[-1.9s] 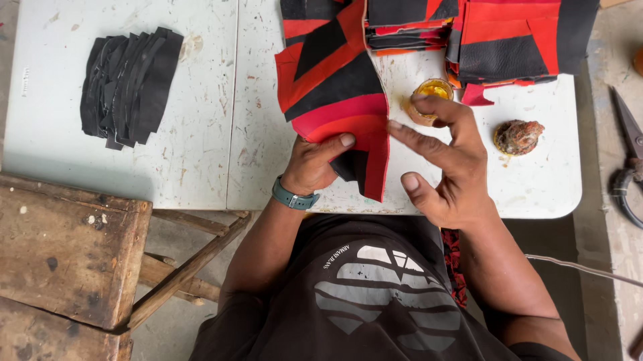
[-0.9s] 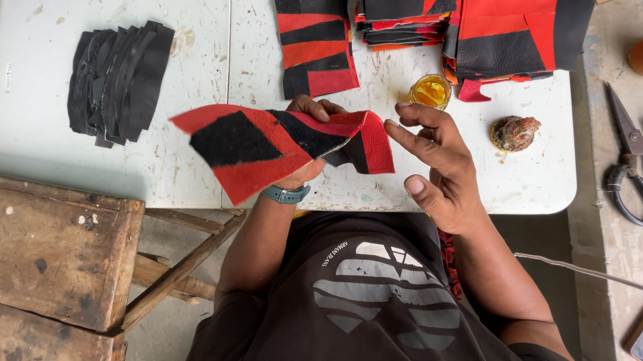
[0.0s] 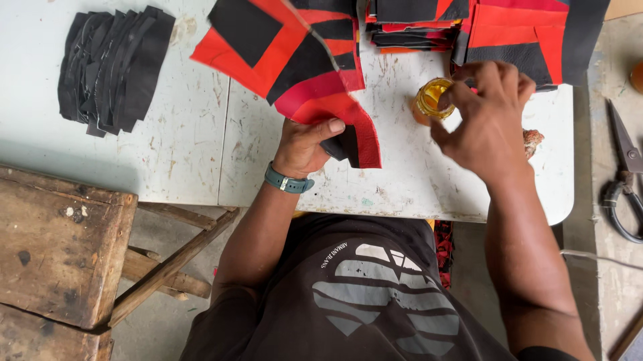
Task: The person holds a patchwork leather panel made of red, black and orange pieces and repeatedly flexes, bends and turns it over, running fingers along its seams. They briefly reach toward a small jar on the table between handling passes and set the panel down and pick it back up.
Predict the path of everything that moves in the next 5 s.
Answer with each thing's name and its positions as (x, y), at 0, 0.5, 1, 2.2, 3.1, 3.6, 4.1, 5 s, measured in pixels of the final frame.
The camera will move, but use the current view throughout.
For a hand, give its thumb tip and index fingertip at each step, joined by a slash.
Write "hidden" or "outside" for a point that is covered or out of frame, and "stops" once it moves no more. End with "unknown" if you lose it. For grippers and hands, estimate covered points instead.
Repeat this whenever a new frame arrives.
red and black patchwork leather panel with black trapezoid patch: (301, 72) (295, 70) (291, 67) (313, 70) (305, 70) (326, 71) (362, 103) (326, 163)
left hand: (338, 125)/(338, 97) (338, 118)/(335, 96) (332, 122)/(331, 99) (345, 120)/(346, 95) (340, 115)/(338, 85) (352, 125)/(355, 101) (363, 161)/(378, 140) (303, 167)/(296, 150)
right hand: (434, 119)/(447, 102) (393, 194)/(387, 129) (400, 202)/(402, 145) (373, 230)/(374, 191) (385, 168)/(414, 174) (383, 235)/(379, 189) (402, 184)/(402, 138) (532, 127)/(599, 78)

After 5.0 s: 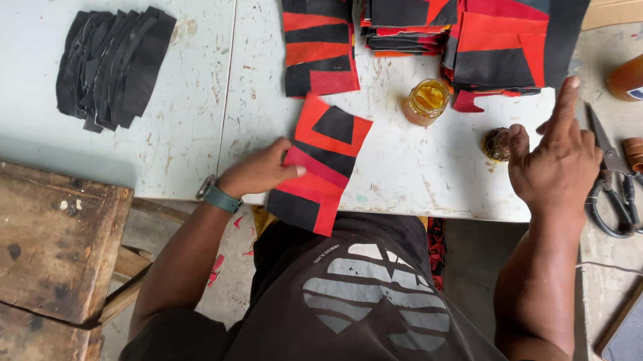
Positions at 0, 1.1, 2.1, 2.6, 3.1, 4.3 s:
red and black patchwork leather panel with black trapezoid patch: (321, 163) hidden (317, 23) stops
red and black patchwork leather panel with orange triangles: (410, 12) (410, 12) (410, 12) hidden hidden (358, 146)
left hand: (298, 167)/(291, 150) (291, 3)/(288, 2) (331, 82)/(331, 69) unknown
right hand: (518, 130)/(579, 83) (509, 129)/(540, 93) (494, 140)/(540, 107) (485, 147)/(554, 113) (457, 143)/(495, 96) (429, 155)/(440, 115)

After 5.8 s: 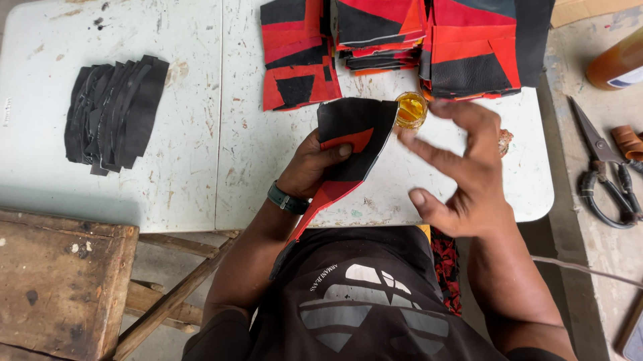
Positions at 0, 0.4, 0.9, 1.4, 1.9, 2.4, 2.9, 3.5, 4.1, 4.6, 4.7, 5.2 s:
red and black patchwork leather panel with orange triangles: (347, 160) (348, 159) (356, 156) (362, 177) (338, 147) (350, 154) (348, 150) (344, 140) (312, 127) (318, 121) (321, 125) (339, 121)
left hand: (348, 147)/(357, 126) (351, 145)/(361, 125) (355, 136)/(365, 116) (349, 163)/(350, 134) (331, 140)/(334, 116) (343, 144)/(345, 119) (340, 140)/(342, 115) (333, 130)/(326, 104) (323, 154)/(318, 129) (322, 152)/(320, 128) (325, 149)/(323, 124) (344, 149)/(349, 130)
right hand: (406, 196)/(399, 143) (399, 184)/(395, 139) (392, 201)/(390, 160) (425, 132)/(422, 113) (417, 130)/(418, 110) (406, 155)/(406, 119) (394, 190)/(380, 145) (379, 194)/(379, 140) (420, 145)/(429, 95) (410, 141)/(418, 107) (421, 142)/(426, 110) (397, 176)/(386, 123)

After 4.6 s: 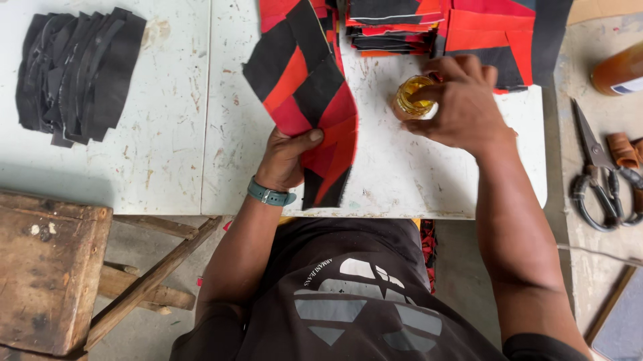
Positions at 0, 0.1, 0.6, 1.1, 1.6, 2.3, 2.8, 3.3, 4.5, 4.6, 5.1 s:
red and black patchwork leather panel with orange triangles: (313, 102) (316, 107) (338, 105) (337, 105) (341, 99) (342, 96) (331, 94) (335, 97) (331, 131) (323, 109) (313, 106)
left hand: (316, 136)/(316, 111) (320, 134)/(319, 107) (342, 136)/(348, 116) (344, 133)/(350, 105) (348, 127)/(351, 99) (353, 131)/(353, 95) (343, 126)/(337, 89) (347, 133)/(345, 94) (319, 157)/(317, 123) (320, 152)/(318, 118) (322, 145)/(325, 116)
right hand: (406, 131)/(417, 96) (418, 133)/(427, 100) (400, 170)/(394, 113) (394, 159)/(395, 108) (391, 165)/(391, 120) (396, 181)/(394, 136) (424, 114)/(424, 93) (398, 151)/(392, 94) (412, 122)/(419, 94) (405, 122)/(418, 91) (438, 147)/(435, 116)

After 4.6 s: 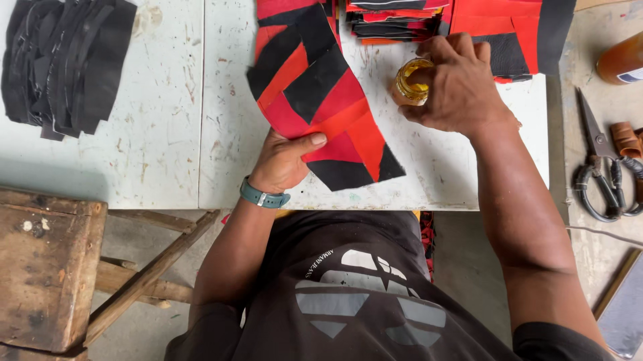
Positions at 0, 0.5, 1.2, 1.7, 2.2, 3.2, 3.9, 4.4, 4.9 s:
red and black patchwork leather panel with orange triangles: (321, 100) (312, 97) (324, 95) (317, 92) (310, 104) (298, 85) (281, 84) (294, 74) (296, 75)
left hand: (320, 144)/(316, 109) (321, 137)/(324, 107) (330, 132)/(331, 102) (329, 126)/(330, 96) (327, 117)/(318, 96) (327, 124)/(322, 89) (312, 113)/(309, 90) (325, 108)/(321, 73) (325, 105)/(321, 71)
right hand: (405, 113)/(419, 81) (439, 138)/(437, 106) (404, 176)/(394, 130) (391, 178)/(385, 126) (391, 177)/(420, 96) (405, 187)/(380, 126) (420, 111)/(427, 88) (416, 103)/(419, 88) (381, 215)/(378, 170)

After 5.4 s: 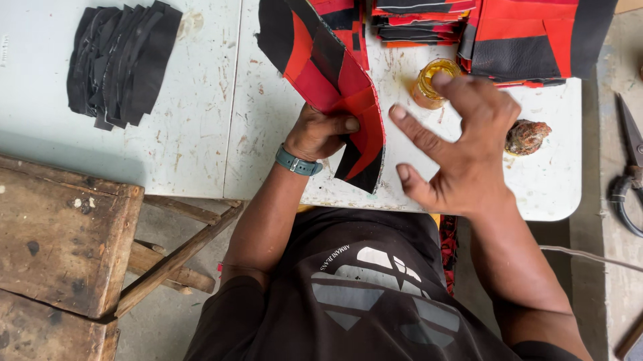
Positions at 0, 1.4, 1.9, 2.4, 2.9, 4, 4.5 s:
red and black patchwork leather panel with orange triangles: (330, 80) (321, 77) (314, 73) (325, 80) (367, 111) hidden (305, 14)
left hand: (354, 124)/(358, 87) (352, 110)/(347, 74) (348, 107)/(338, 68) (350, 121)/(348, 84) (367, 162)/(387, 124) unknown
right hand: (397, 175)/(394, 124) (385, 151)/(405, 121) (396, 143)/(418, 144) (391, 221)/(391, 166) (407, 180)/(408, 132) (479, 126)/(618, 47) (488, 144)/(589, 86)

